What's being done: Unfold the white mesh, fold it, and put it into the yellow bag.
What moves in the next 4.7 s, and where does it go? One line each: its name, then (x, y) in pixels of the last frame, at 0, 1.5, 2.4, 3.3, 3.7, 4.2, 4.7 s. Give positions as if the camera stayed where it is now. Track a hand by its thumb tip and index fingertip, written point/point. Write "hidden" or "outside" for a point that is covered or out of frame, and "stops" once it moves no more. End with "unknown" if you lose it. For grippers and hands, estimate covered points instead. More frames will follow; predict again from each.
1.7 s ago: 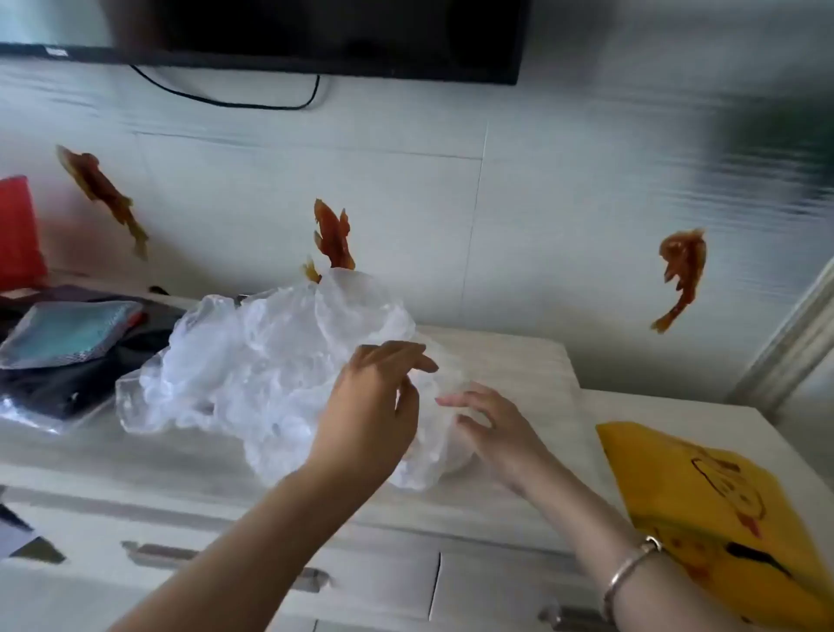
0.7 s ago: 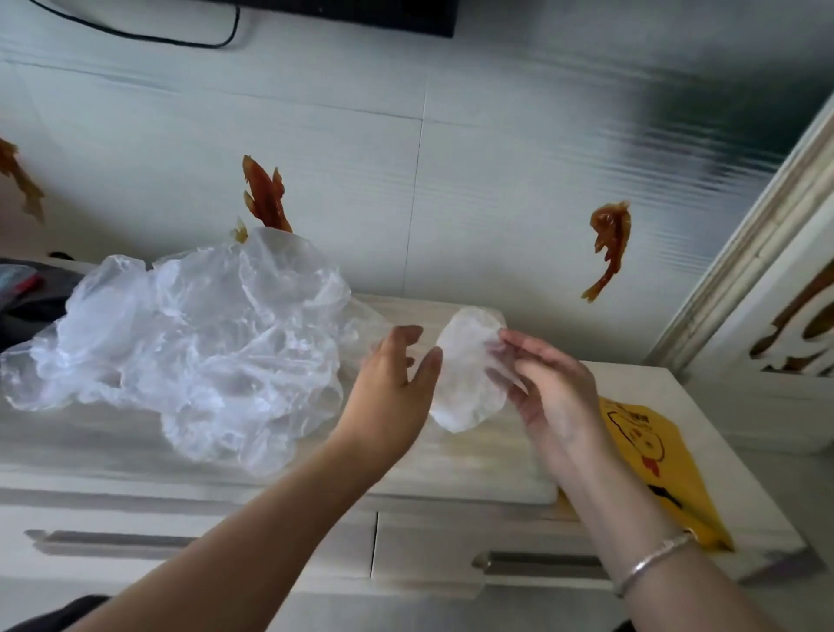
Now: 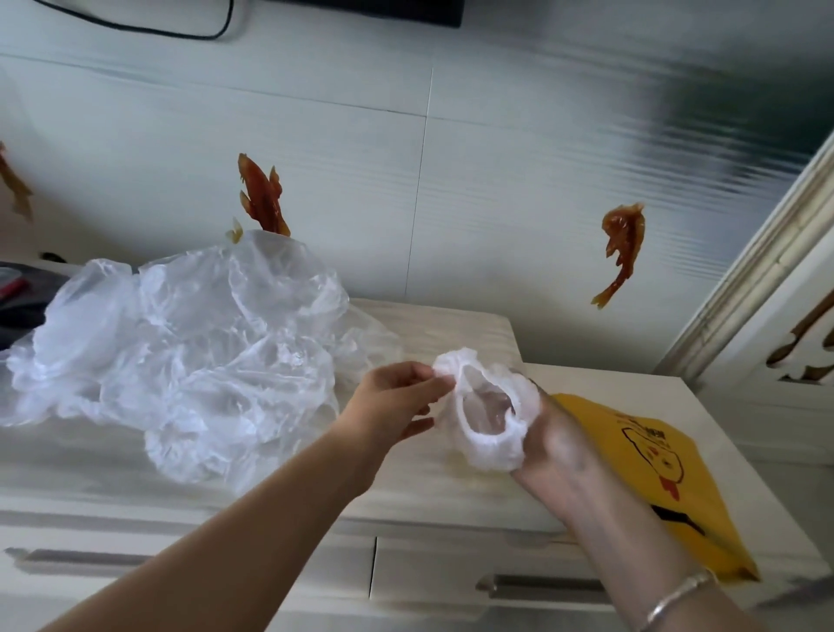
white mesh cover: (487, 410) (469, 440) (485, 467) (469, 442) (462, 452) (471, 449) (453, 436)
left hand: (455, 381)/(442, 387) (421, 388)/(414, 411) (451, 415)/(422, 440) (461, 429)/(456, 383) (461, 494)/(426, 392) (476, 499)/(453, 453) (412, 450)/(404, 450)
right hand: (491, 370)/(463, 381) (507, 405)/(502, 415) (526, 408)/(517, 392) (483, 430)/(474, 387) (476, 478)/(493, 403) (516, 468)/(484, 425) (503, 447)/(505, 464)

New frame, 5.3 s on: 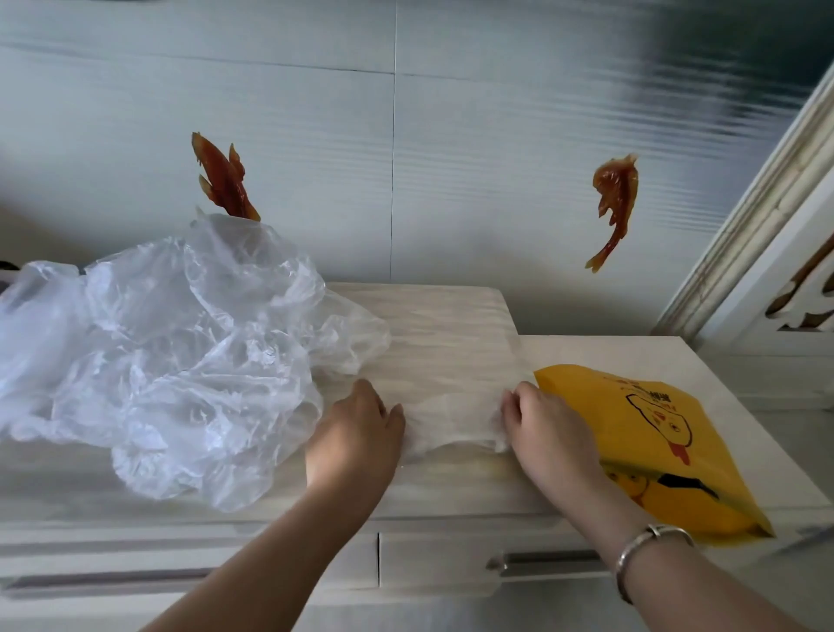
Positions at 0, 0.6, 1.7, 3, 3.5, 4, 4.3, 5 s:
white mesh cover: (452, 422) (462, 421) (445, 426) (443, 412) (438, 387) (434, 414) (434, 410) (435, 422)
left hand: (394, 395)/(378, 404) (435, 431)/(463, 394) (364, 440)/(403, 421) (434, 425)/(429, 465) (442, 423)/(458, 415) (421, 450)/(437, 426) (447, 471)/(435, 421) (408, 417)/(403, 439)
right hand: (506, 385)/(514, 412) (493, 397)/(484, 375) (472, 478)/(440, 430) (471, 416)/(485, 444) (460, 414)/(469, 407) (466, 459)/(441, 407) (463, 437)/(445, 406) (450, 397)/(464, 420)

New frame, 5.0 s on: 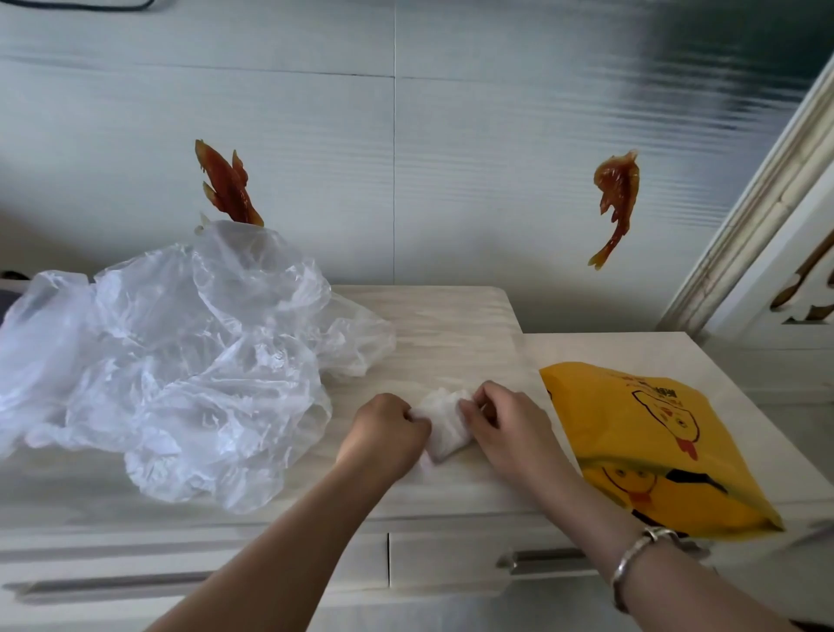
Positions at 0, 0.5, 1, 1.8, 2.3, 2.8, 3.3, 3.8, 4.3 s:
white mesh cover: (443, 422) (438, 418) (427, 415) (471, 400) (675, 463) (665, 451) hidden hidden hidden
yellow bag with cartoon print: (658, 444) (658, 444) (658, 444) (658, 444) (658, 444) (692, 454) (682, 454) (650, 467) (679, 470)
left hand: (416, 417)/(411, 439) (411, 402)/(423, 389) (416, 419)/(417, 405) (459, 388)/(430, 385) (619, 426)/(612, 429) (633, 424)/(646, 410) (587, 413)/(598, 375) (619, 458)/(620, 429) (453, 427)/(482, 423)
right hand: (457, 397)/(471, 419) (444, 391)/(460, 404) (432, 401)/(419, 374) (484, 399)/(497, 390) (712, 466)/(702, 468) (690, 451)/(657, 425) (593, 428)/(568, 416) (671, 466)/(652, 470) (534, 410)/(513, 424)

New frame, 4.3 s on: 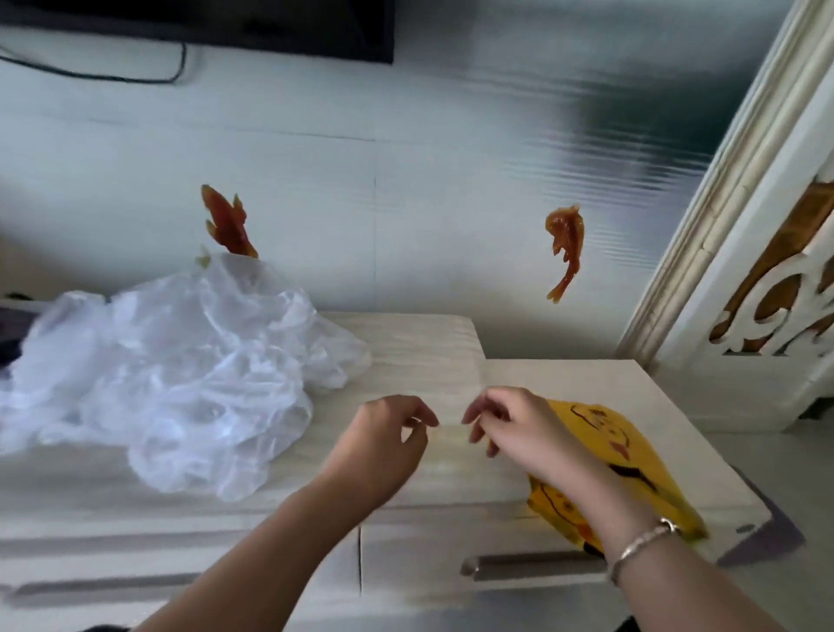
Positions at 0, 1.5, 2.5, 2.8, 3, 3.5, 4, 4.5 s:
white mesh cover: hidden (337, 360) (451, 390) (448, 398) (448, 379) (431, 417) (424, 418) (436, 427)
left hand: (416, 425)/(440, 423) (325, 326)/(339, 340) (449, 365)/(404, 370) (444, 394)/(399, 365) (398, 374)/(400, 384) (389, 398)/(408, 401) (377, 360)/(390, 376) (400, 395)/(380, 394)
right hand: (485, 413)/(466, 424) (367, 363)/(371, 326) (479, 378)/(450, 373) (471, 363)/(465, 375) (493, 355)/(482, 372) (464, 372)/(461, 391) (440, 384)/(438, 415) (465, 383)/(474, 380)

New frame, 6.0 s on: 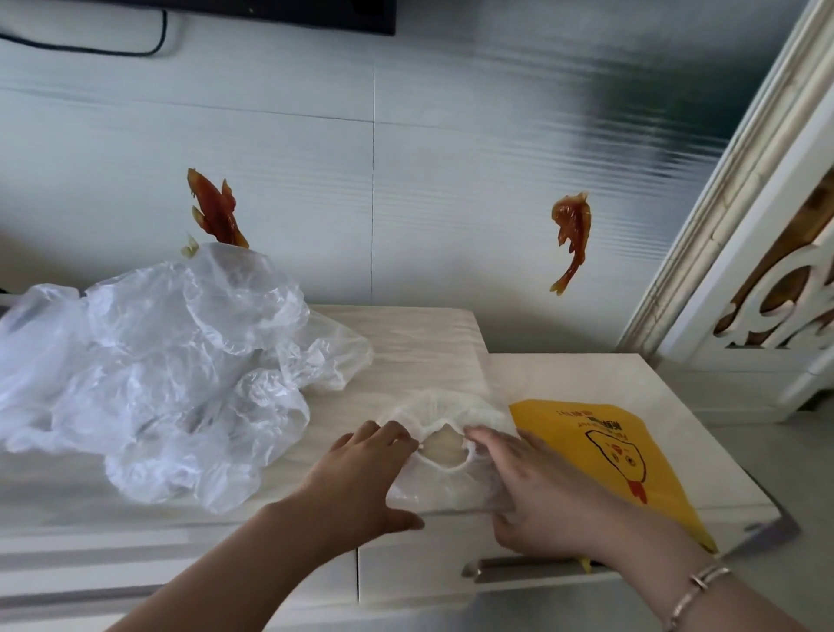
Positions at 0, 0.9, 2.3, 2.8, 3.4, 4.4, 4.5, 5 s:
white mesh cover: (446, 452) (442, 420) (435, 423) (435, 401) (429, 405) (429, 430) (428, 430) (418, 412)
left hand: (435, 511)/(434, 427) (397, 407)/(391, 439) (393, 446)/(424, 420) (428, 438)/(415, 437) (415, 424)/(404, 445) (393, 446)/(429, 432) (386, 444)/(425, 431) (406, 402)/(391, 431)
right hand: (488, 507)/(457, 421) (484, 402)/(493, 424) (475, 469)/(439, 443) (446, 413)/(448, 435) (451, 412)/(441, 402) (455, 462)/(428, 425) (456, 470)/(424, 423) (423, 397)/(434, 412)

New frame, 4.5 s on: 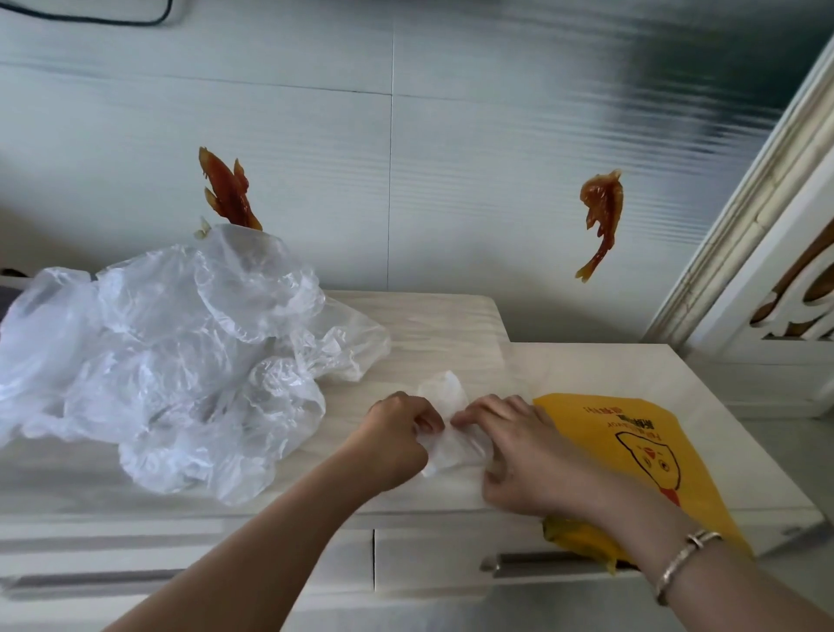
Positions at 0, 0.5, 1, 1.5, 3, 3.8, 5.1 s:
white mesh cover: (448, 424) (438, 404) (428, 412) (499, 401) hidden hidden hidden
yellow bag with cartoon print: (641, 472) (641, 472) (641, 472) (641, 472) (673, 469) (637, 471) (618, 486)
left hand: (404, 437)/(445, 424) (425, 394)/(410, 424) (412, 397)/(398, 397) (483, 380)/(466, 381) (584, 438)/(610, 404) (587, 457)/(606, 420) (315, 369)/(345, 357)
right hand: (478, 466)/(444, 415) (444, 389)/(454, 404) (429, 394)/(441, 400) (515, 390)/(519, 390) (651, 447)/(629, 446) (641, 470)/(612, 464) (388, 375)/(366, 361)

